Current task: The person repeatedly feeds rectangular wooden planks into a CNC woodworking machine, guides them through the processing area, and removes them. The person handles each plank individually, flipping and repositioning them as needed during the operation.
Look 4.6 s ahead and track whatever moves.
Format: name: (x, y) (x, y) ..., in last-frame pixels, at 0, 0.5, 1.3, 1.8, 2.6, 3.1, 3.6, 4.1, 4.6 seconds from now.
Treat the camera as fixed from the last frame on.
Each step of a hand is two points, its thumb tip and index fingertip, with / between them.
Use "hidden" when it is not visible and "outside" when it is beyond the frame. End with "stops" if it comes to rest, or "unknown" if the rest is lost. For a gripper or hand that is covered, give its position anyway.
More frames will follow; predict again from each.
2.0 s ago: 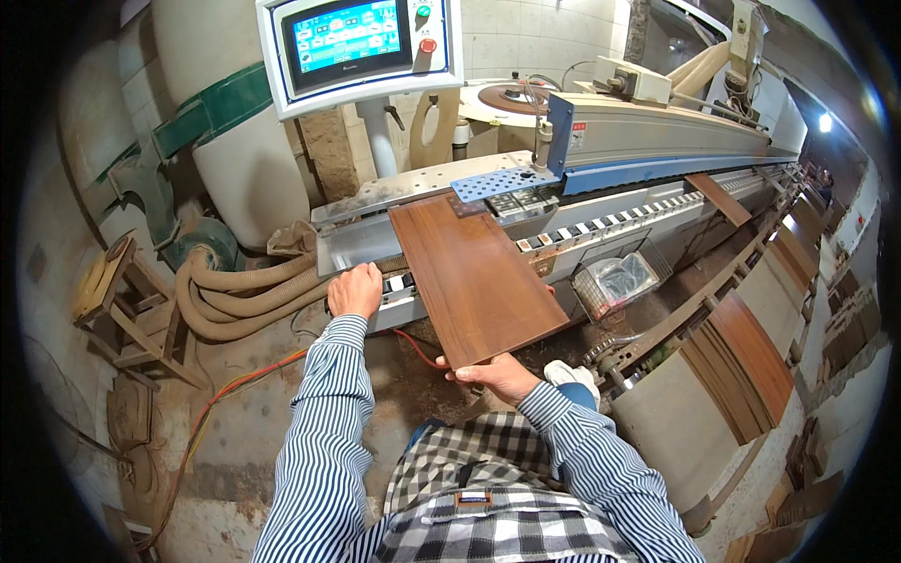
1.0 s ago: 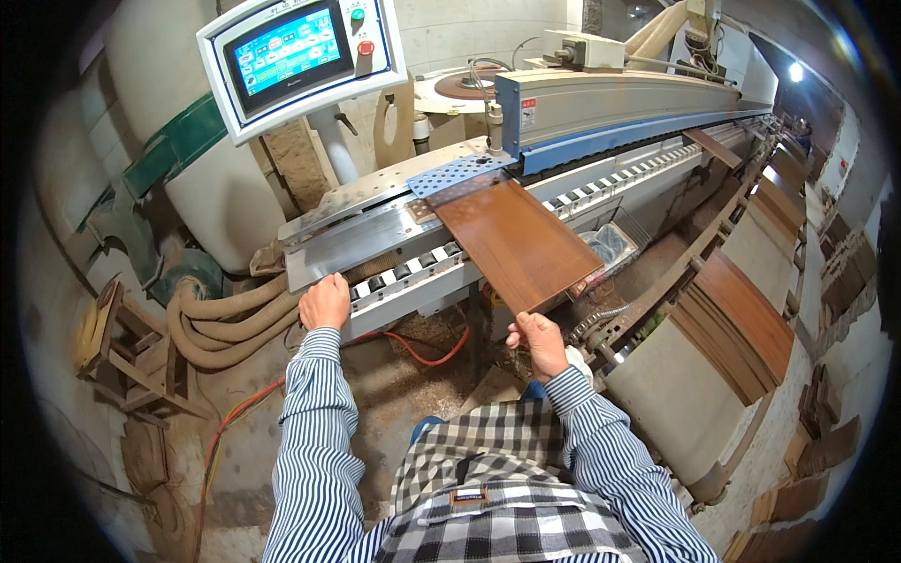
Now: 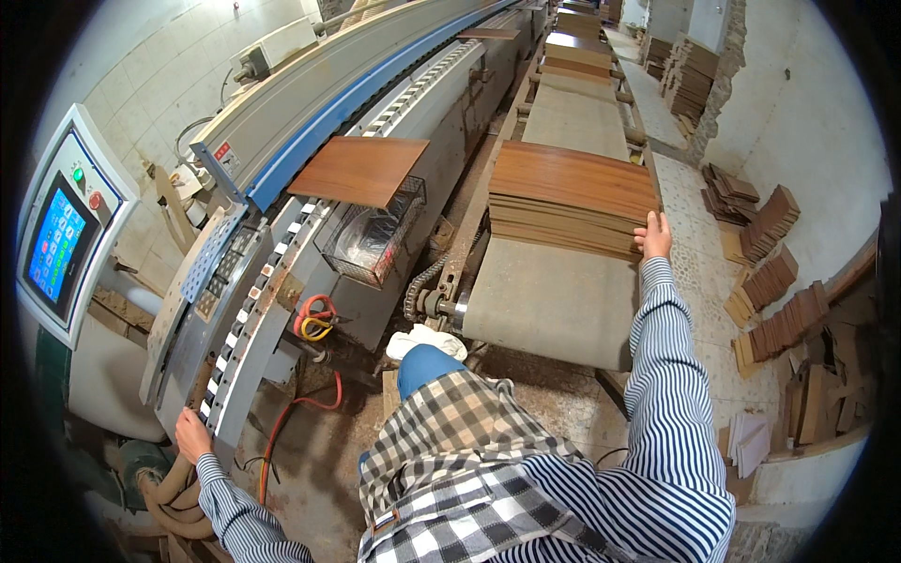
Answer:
brown wooden plank: (574, 179) (573, 209) (326, 299) (209, 388) (214, 361) (253, 287) (350, 137) stops
brown wooden plank: hidden (566, 184) (566, 184) (566, 184) (566, 184) (566, 184) (566, 184) (572, 184) (567, 236)
right hand: (652, 213)/(661, 214) (630, 268)/(628, 260) (440, 342)/(427, 330) (288, 437)/(279, 424) (302, 400)/(306, 406) (337, 312)/(338, 326) (568, 243)/(577, 230) (651, 220)/(654, 220) (613, 290)/(609, 281)

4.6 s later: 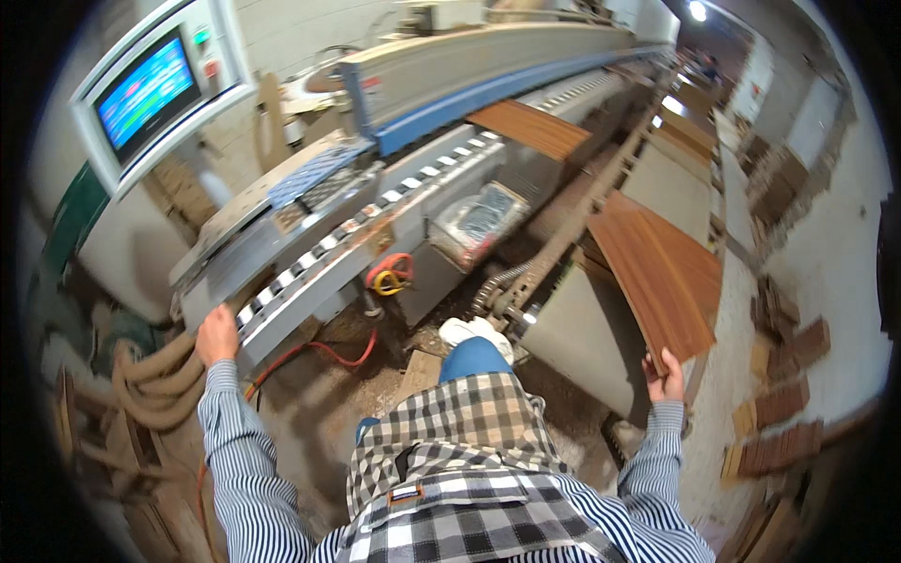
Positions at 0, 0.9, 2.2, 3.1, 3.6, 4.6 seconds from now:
brown wooden plank: (652, 289) (250, 306) (337, 230) (593, 150) stops
brown wooden plank: (686, 256) (686, 256) (686, 256) (686, 256) (669, 252) (338, 285)
right hand: (667, 351)/(664, 343) (346, 356)/(338, 345) (415, 286)/(413, 296) (710, 310)/(719, 314) (690, 324)/(694, 321) (452, 347)/(440, 332)

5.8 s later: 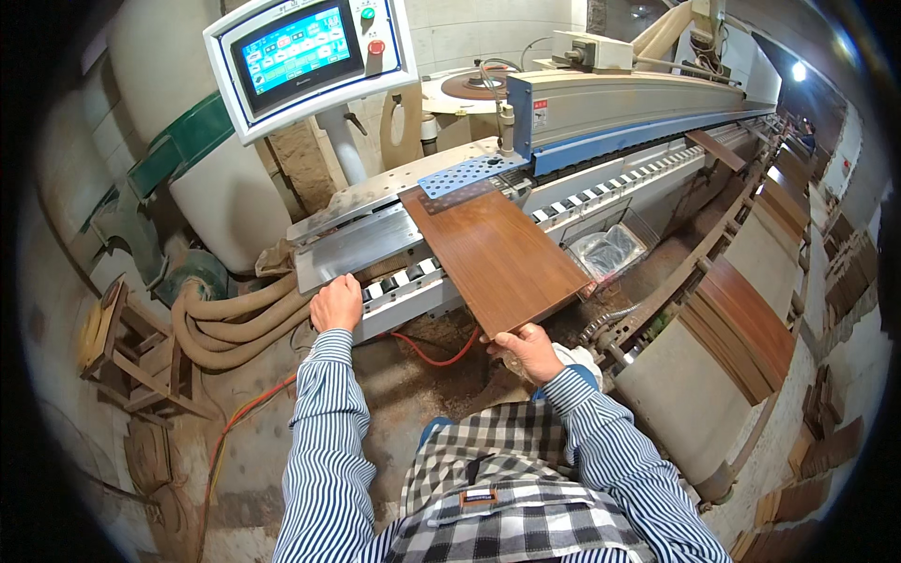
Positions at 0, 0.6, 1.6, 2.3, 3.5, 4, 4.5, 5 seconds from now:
brown wooden plank: (496, 258) (577, 226) (678, 184) stops
brown wooden plank: (749, 314) (749, 314) (744, 317) (691, 324) (451, 276) (505, 254) (568, 227) (728, 150)
right hand: (500, 335)/(489, 328) (590, 284)/(578, 299) (766, 381)/(768, 384) (701, 407)/(700, 393) (451, 365)/(444, 353) (512, 327)/(504, 331) (586, 286)/(574, 305) (735, 371)/(744, 370)

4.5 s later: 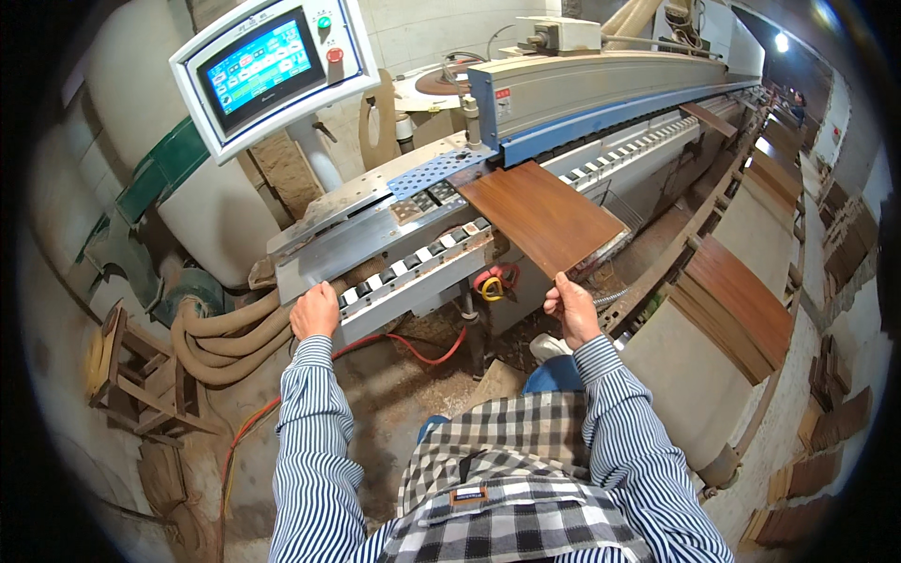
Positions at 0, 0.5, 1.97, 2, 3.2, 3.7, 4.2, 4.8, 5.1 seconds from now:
brown wooden plank: (541, 215) (705, 121) (705, 121) (705, 121) (705, 121) (705, 121) (705, 121) (705, 121) hidden
brown wooden plank: (742, 294) (742, 294) (556, 280) (537, 279) (444, 261) (515, 226) (659, 163) stops
brown wooden plank: hidden hidden (740, 294) (740, 294) (740, 294) (740, 294) (740, 294) (732, 296) (733, 320)
right hand: (562, 275)/(551, 294) (731, 350)/(741, 348) (616, 367)/(611, 348) (600, 361)/(594, 342) (464, 339)/(457, 332) (534, 291)/(525, 307) (664, 315)/(662, 308) (771, 356)/(776, 363) (743, 395)/(746, 388)

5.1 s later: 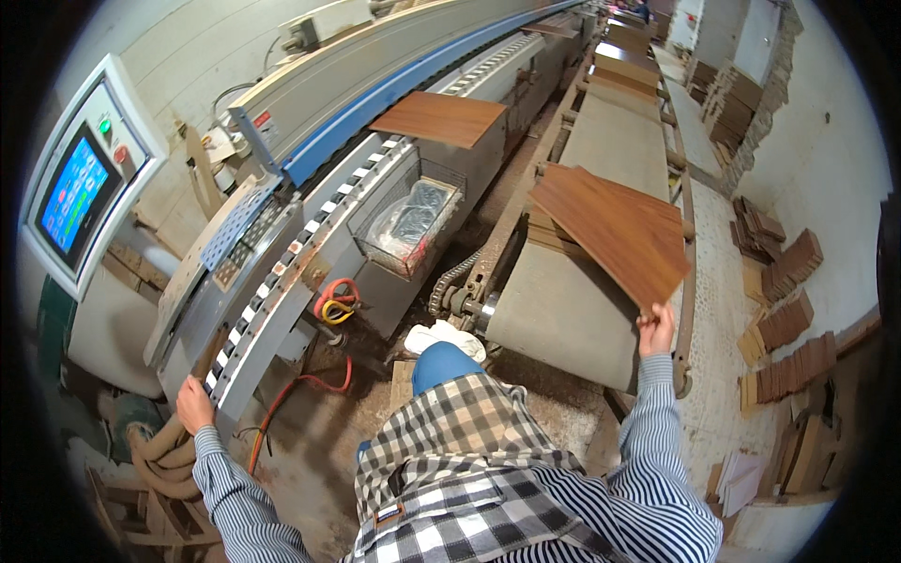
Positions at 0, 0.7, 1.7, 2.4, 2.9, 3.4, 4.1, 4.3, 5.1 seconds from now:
brown wooden plank: (612, 236) (418, 281) (173, 394) (239, 301) (389, 88) stops
brown wooden plank: (655, 218) (655, 218) (655, 218) (655, 218) (655, 218) (655, 218) (599, 255) (566, 259) (256, 334)
right hand: (658, 305)/(658, 297) (521, 345)/(505, 332) (294, 419)/(287, 410) (347, 327)/(350, 337) (490, 256)/(474, 264) (674, 253)/(683, 254) (620, 316)/(616, 311) (597, 328)/(588, 315) (301, 408)/(293, 402)

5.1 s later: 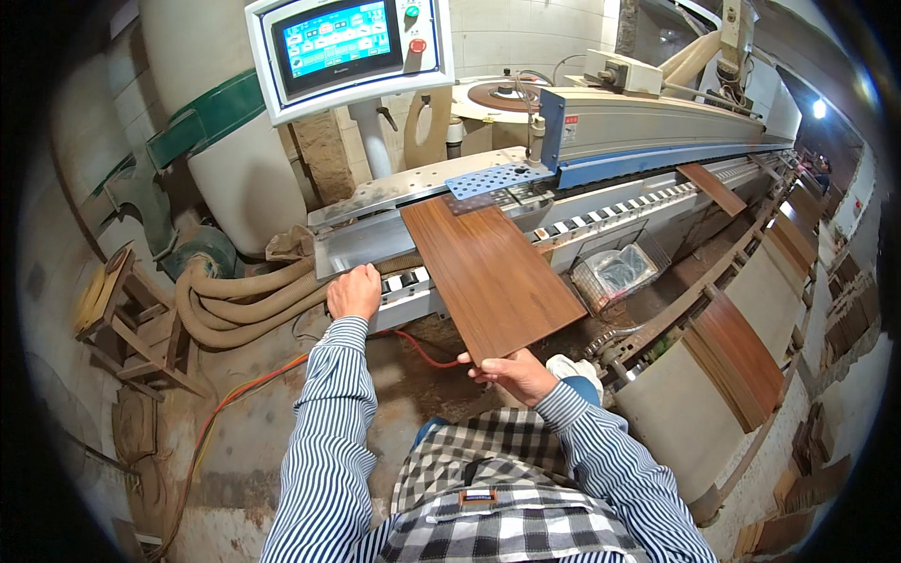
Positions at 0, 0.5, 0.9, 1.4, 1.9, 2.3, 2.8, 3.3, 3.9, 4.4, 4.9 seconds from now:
brown wooden plank: (491, 277) (492, 271) (523, 261) (549, 240) stops
brown wooden plank: (742, 346) (742, 346) (742, 346) (742, 346) (742, 346) (734, 326) (730, 328) (709, 355) (737, 377) (728, 386) (706, 378)
stack of brown wooden planks: (731, 360) (731, 360) (731, 360) (731, 360) (731, 360) (718, 353) (718, 350) (698, 370) (730, 400) stops
left hand: (369, 266)/(364, 282) (369, 266)/(364, 282) (367, 268)/(361, 282) (361, 262)/(351, 273) (338, 267)/(332, 276) (317, 270)/(315, 282) (316, 268)/(310, 277) (341, 264)/(334, 273) (361, 259)/(351, 266) (364, 258)/(354, 267) (367, 263)/(359, 275)
right hand: (489, 358)/(473, 349) (481, 354)/(473, 349) (525, 333)/(517, 332) (612, 295)/(600, 307) (759, 335)/(761, 337) (750, 333)/(751, 348) (748, 342)/(744, 352) (734, 352)/(733, 371) (728, 425)/(726, 422) (720, 458)/(716, 461) (689, 444)/(683, 437)

